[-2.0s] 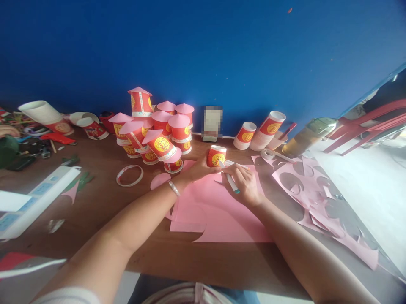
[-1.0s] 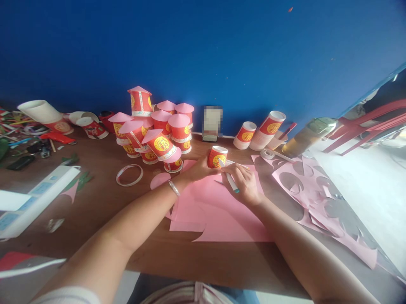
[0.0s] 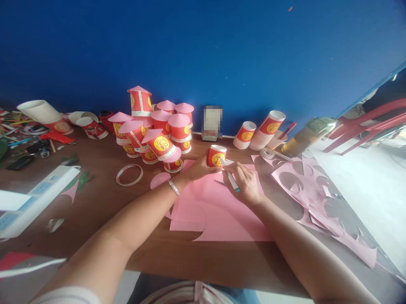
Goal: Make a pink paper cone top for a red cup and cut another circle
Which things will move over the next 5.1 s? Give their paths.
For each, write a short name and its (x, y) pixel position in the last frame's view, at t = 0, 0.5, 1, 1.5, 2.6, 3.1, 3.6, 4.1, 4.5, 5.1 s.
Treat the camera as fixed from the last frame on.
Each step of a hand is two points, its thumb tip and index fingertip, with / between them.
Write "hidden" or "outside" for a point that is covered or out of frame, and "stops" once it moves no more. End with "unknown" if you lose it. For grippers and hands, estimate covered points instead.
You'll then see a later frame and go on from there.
white pen-shaped tool with teal end: (230, 176) (230, 176) (228, 177) (228, 177) (227, 178) (228, 176) (238, 162) (233, 162) (228, 167) (231, 165)
left hand: (225, 169)/(221, 157) (224, 168)/(221, 156) (223, 167)/(219, 157) (225, 169)/(220, 155) (226, 170)/(220, 157) (225, 171)/(220, 159) (226, 167)/(221, 157) (218, 160)/(223, 151) (222, 162)/(224, 158) (217, 159)/(225, 154)
right hand: (226, 171)/(223, 172) (227, 171)/(224, 173) (225, 174)/(221, 174) (224, 174)/(221, 175) (223, 172)/(219, 174) (225, 172)/(221, 173) (234, 164)/(227, 159) (230, 167)/(226, 158) (228, 170)/(218, 166) (233, 169)/(221, 164)

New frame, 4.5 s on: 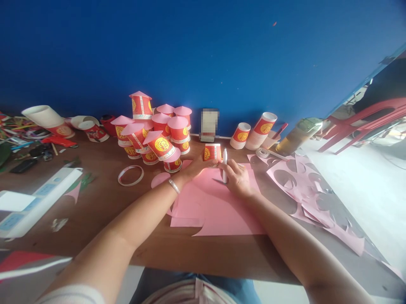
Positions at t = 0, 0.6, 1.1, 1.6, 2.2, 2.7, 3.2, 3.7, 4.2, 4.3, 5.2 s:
white pen-shaped tool with teal end: (225, 165) (228, 164) (225, 168) (227, 174) stops
left hand: (219, 161)/(221, 157) (214, 158)/(222, 153) (216, 162)/(218, 157) (219, 167)/(217, 156) stops
right hand: (225, 169)/(216, 165) (230, 167)/(219, 163) (220, 171)/(215, 163) (223, 171)/(220, 170) stops

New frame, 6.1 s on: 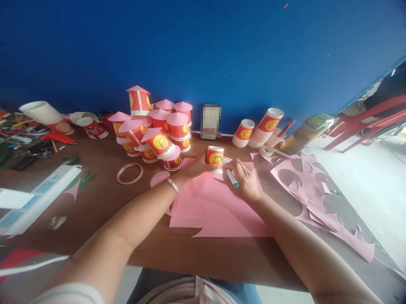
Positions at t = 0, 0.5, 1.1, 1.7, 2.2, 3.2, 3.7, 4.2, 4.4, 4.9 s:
white pen-shaped tool with teal end: (230, 173) (228, 175) (227, 175) stops
right hand: (227, 168)/(224, 171) (226, 170)/(222, 173) (225, 170)/(223, 174) (224, 172)/(220, 176) (223, 172)/(219, 175) (221, 172)/(218, 176) (223, 171)/(220, 175) (222, 174)/(219, 180) (223, 173)/(220, 177) (223, 172)/(220, 174)

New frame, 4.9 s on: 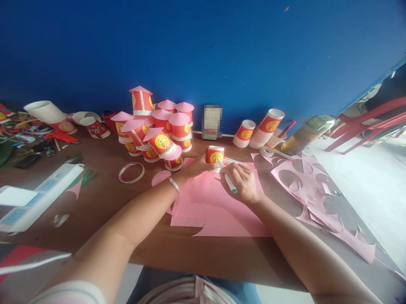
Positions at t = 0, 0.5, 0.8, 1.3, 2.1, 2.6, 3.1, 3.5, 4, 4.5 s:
red paper cup with yellow emblem: (215, 157) (213, 154) (213, 154) (212, 155) (211, 157) (208, 155) (208, 154) (209, 155) stops
white pen-shaped tool with teal end: (227, 178) (232, 163) (230, 165) (227, 167) (228, 187) (225, 185) (235, 170) (233, 172) (229, 170) (227, 172)
left hand: (221, 167)/(219, 158) (218, 159)/(223, 154) (215, 158)/(220, 156) (211, 151)/(217, 151) (209, 151)/(215, 153) (206, 146)/(215, 149) (204, 144)/(214, 148) (205, 146)/(214, 147) (207, 148)/(215, 145) unknown
right hand: (224, 172)/(221, 174) (229, 166)/(225, 158) (229, 168)/(223, 160) (225, 170)/(220, 163) (215, 180)/(216, 178) (213, 183)/(211, 176) (226, 168)/(222, 155) (225, 168)/(220, 158) (226, 167)/(220, 163) (222, 170)/(218, 166)

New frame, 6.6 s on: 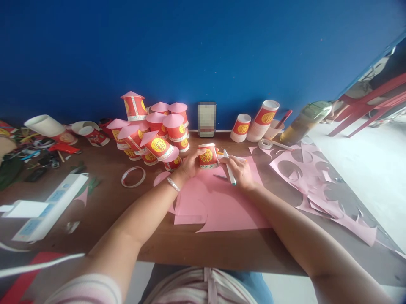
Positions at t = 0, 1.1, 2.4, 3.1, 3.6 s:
red paper cup with yellow emblem: (208, 155) (206, 153) (209, 163) (208, 176) (204, 171)
white pen-shaped tool with teal end: (230, 168) (228, 163) stops
left hand: (203, 149)/(212, 145) (201, 144)/(213, 145) (206, 145)/(215, 145) (203, 145)/(215, 149) (200, 169)/(209, 164)
right hand: (223, 164)/(220, 164) (224, 163)/(218, 156) (227, 163)/(220, 158) stops

